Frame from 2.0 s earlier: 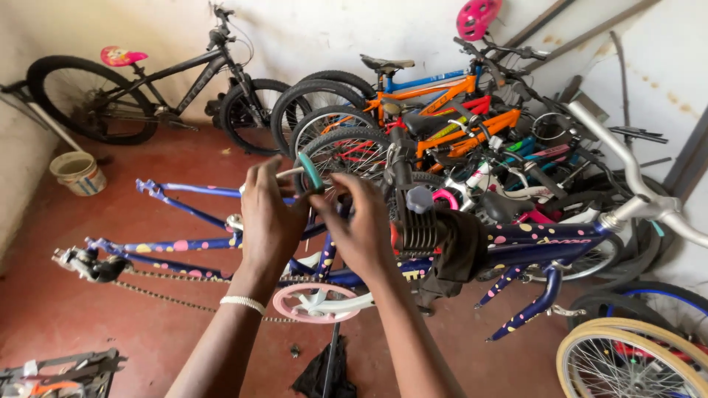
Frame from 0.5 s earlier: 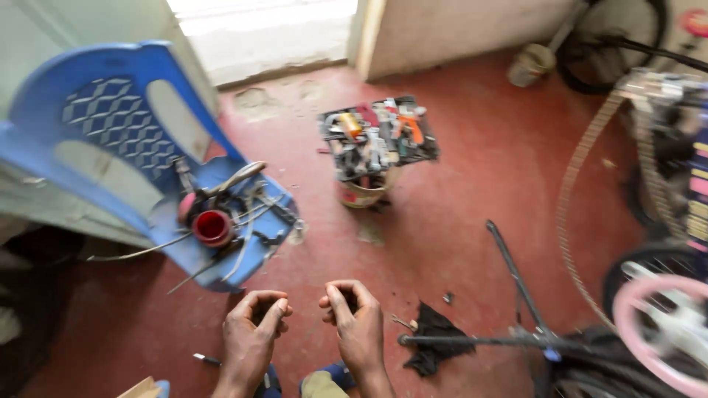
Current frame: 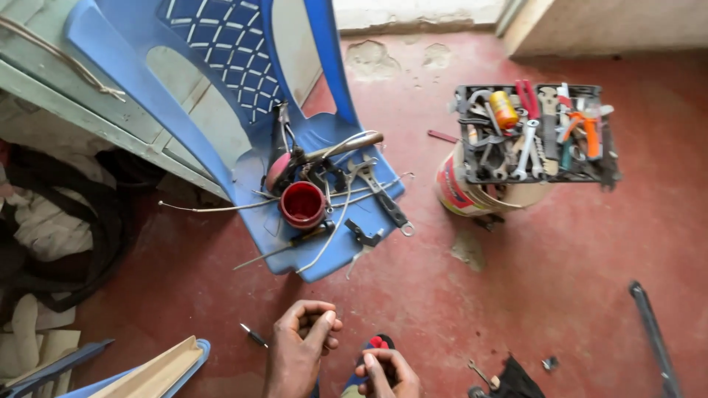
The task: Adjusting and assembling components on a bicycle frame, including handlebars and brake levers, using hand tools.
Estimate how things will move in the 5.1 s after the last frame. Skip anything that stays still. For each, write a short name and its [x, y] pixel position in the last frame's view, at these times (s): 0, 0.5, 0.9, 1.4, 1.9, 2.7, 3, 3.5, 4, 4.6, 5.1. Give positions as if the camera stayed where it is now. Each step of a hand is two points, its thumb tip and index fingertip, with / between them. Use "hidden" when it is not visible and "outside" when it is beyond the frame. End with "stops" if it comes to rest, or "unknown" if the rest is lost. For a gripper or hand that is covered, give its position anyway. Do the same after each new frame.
black and silver brake lever: [362, 237] [318, 232] [302, 229] [300, 225] [285, 188] [275, 185] [276, 180] [314, 187] [408, 171] outside outside
black and silver brake lever: [330, 175] [330, 175] [330, 175] [330, 175] [330, 175] [299, 178] [303, 188] [338, 205] [418, 199] outside outside
left hand: [330, 319]/[332, 313] [295, 282]/[301, 281] [289, 265]/[293, 265] [302, 257]/[298, 241] [287, 198]/[300, 208] [265, 194]/[287, 188] [283, 189]/[289, 179] [326, 208]/[309, 193] [377, 161]/[430, 197] outside outside
right hand: [371, 360]/[365, 358] [318, 254]/[340, 257] [313, 242]/[320, 258] [303, 244]/[320, 232] [321, 211]/[312, 193] [325, 194]/[326, 190] [324, 221]/[326, 216] [342, 250]/[344, 247] [408, 253]/[410, 244] [630, 379]/[637, 368] outside

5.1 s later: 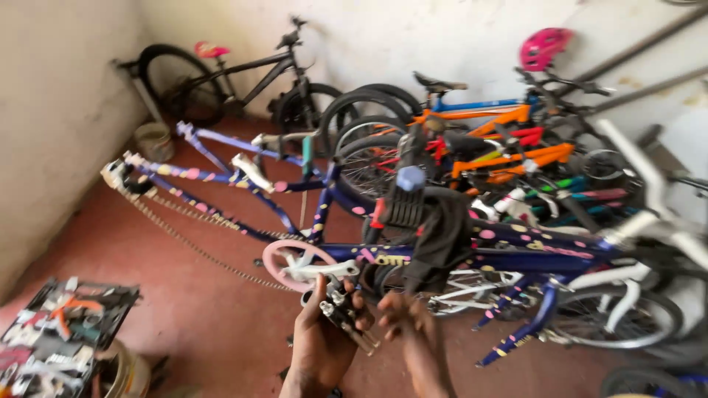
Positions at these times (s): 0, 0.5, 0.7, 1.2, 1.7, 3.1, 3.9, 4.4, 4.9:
black and silver brake lever: [335, 311] [408, 256] [458, 269] [566, 305] [563, 300] [548, 293] [551, 263] [578, 291] [551, 298]
black and silver brake lever: [346, 303] [427, 254] [482, 259] [610, 312] [595, 318] [572, 266] [590, 252] [595, 252] [575, 245]
black cleaning rag: [440, 238] [512, 265] [550, 278] [642, 286] [667, 292] [653, 292] [640, 293] [667, 291] [652, 275]
left hand: [317, 279]/[348, 286] [382, 206]/[445, 218] [451, 210]/[507, 235] [559, 236]/[603, 302] [565, 215]/[600, 252] [556, 238]/[534, 246] [542, 220]/[554, 230] [591, 232]/[591, 241] [579, 243]/[573, 252]
right hand: [397, 306]/[383, 306] [515, 288]/[516, 273] [507, 260]/[517, 235] [638, 247]/[615, 255] [596, 261]/[598, 251] [601, 254]/[614, 266] [584, 266]/[589, 261] [606, 262]/[610, 268] [590, 251]/[599, 259]

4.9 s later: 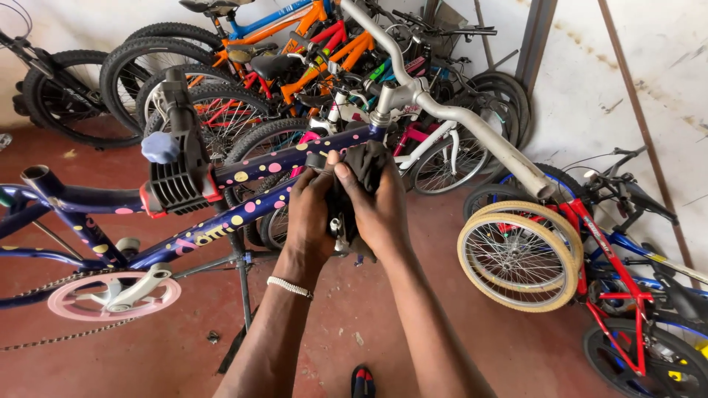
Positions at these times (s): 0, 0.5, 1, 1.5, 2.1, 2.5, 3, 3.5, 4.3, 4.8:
black and silver brake lever: [336, 224] [334, 226] [336, 249] [335, 274] [363, 269] [348, 266] [330, 257] [340, 248] [355, 266] [331, 250]
black and silver brake lever: [321, 168] [364, 181] [380, 183] [378, 198] [365, 183] [359, 185] [371, 183] [362, 182] [369, 185] [340, 179]
black cleaning rag: [363, 177] [375, 226] [387, 224] [408, 199] [386, 184] [377, 201] [397, 197] [388, 214] [409, 217] [379, 232]
left hand: [332, 160]/[339, 168] [334, 157]/[348, 162] [367, 191]/[365, 179] [372, 216]/[375, 200] [373, 218]/[377, 186] [366, 211]/[365, 182] [361, 195]/[364, 168] [338, 175]/[356, 184] [400, 211]/[368, 187] [349, 183]/[345, 184]
right hand: [333, 168]/[352, 168] [394, 142]/[389, 152] [399, 162]/[401, 170] [416, 159]/[416, 168] [378, 187]/[387, 162] [372, 201]/[370, 167] [362, 194]/[378, 168] [354, 170]/[368, 191] [418, 182]/[426, 183] [376, 205]/[388, 223]

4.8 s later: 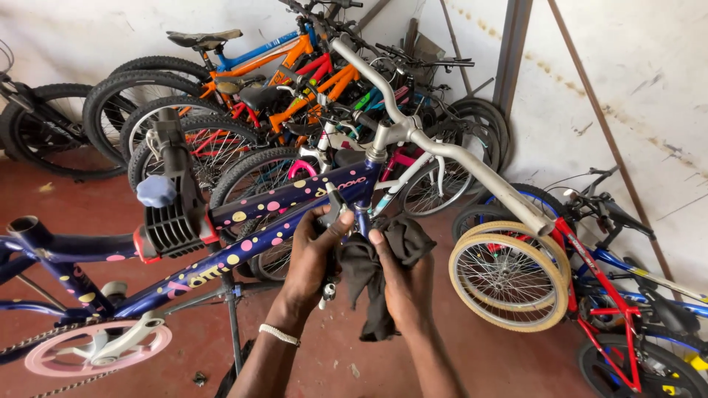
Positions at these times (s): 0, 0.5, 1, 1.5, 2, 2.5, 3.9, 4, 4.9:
black and silver brake lever: [330, 282] [334, 294] [327, 297] [338, 303] [342, 302] [333, 304] [327, 294] [327, 297] [326, 269]
black and silver brake lever: [335, 210] [349, 210] [348, 224] [348, 225] [351, 225] [350, 225] [356, 230] [358, 233] [338, 218]
black cleaning rag: [378, 263] [380, 276] [400, 263] [374, 236] [387, 238] [394, 232] [402, 217] [400, 211] [390, 214]
left hand: [345, 215]/[339, 214] [374, 231]/[348, 208] [368, 246]/[337, 217] [349, 249]/[332, 226] [362, 251]/[337, 223] [366, 258]/[341, 230] [366, 260]/[348, 224] [364, 264]/[348, 228] [325, 211]/[353, 210]
right hand: [374, 236]/[386, 253] [362, 271]/[364, 247] [405, 208]/[413, 229] [348, 234]/[366, 226] [390, 197]/[390, 208] [351, 231]/[374, 221] [375, 204]/[385, 198] [378, 203]/[382, 196] [359, 203]/[363, 199]

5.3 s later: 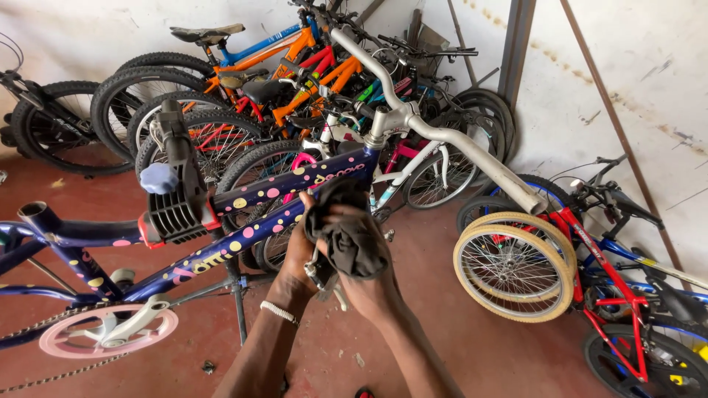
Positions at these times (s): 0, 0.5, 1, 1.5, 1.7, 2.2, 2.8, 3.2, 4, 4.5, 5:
black and silver brake lever: [321, 272] [343, 281] [324, 272] [337, 281] [326, 271] [316, 272] [314, 275] [326, 288] [333, 280] [294, 276] [306, 266]
black and silver brake lever: [347, 212] [354, 218] [361, 216] [367, 213] [342, 217] [348, 215] [350, 219] [330, 217] [323, 220] [309, 206] [292, 207]
black cleaning rag: [348, 234] [377, 196] [384, 198] [421, 195] [400, 192] [395, 193] [389, 200] [380, 202] [382, 201] [364, 217] [361, 218]
left hand: [319, 194]/[345, 195] [351, 211]/[370, 240] [312, 198]/[357, 205] [328, 206]/[356, 200] [311, 198]/[344, 198] [313, 193]/[337, 238] [326, 202]/[323, 229] [331, 205]/[338, 233] [319, 192]/[333, 219] [309, 206]/[321, 188] [270, 197]/[307, 206]
right hand: [325, 222]/[332, 224] [378, 207]/[385, 192] [358, 210]/[365, 181] [402, 165]/[413, 164] [419, 161]/[422, 173] [382, 193]/[386, 174] [371, 217]/[379, 189] [364, 208]/[369, 183] [347, 207]/[366, 184] [379, 191]/[354, 189] [338, 216]/[357, 200]

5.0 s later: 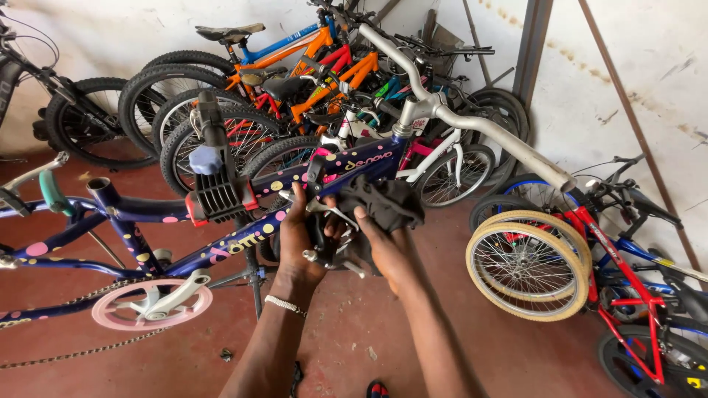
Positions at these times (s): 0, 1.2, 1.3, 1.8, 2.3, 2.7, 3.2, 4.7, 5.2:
black and silver brake lever: [326, 254] [349, 263] [348, 263] [342, 253] [344, 261] [343, 250] [352, 249] hidden hidden
black and silver brake lever: [314, 197] [342, 193] [342, 190] [347, 182] [376, 193] [351, 185] [365, 174] [378, 229] [382, 227]
black cleaning rag: [379, 210] [398, 209] [397, 211] [376, 240] [373, 251] [388, 245] [348, 293] [358, 295] [359, 304]
left hand: [294, 186]/[329, 197] [364, 198]/[355, 197] [367, 202]/[355, 199] [364, 194]/[354, 191] [381, 209]/[378, 191] [333, 177]/[355, 190] [350, 177]/[362, 166] [398, 255]/[393, 206] [402, 249]/[385, 205]
right hand: [358, 207]/[375, 194] [373, 194]/[389, 181] [379, 190]/[395, 175] [405, 209]/[433, 207] [396, 194]/[399, 195] [421, 188]/[416, 192] [360, 228]/[367, 206] [410, 206]/[408, 212] [419, 210]/[417, 213]

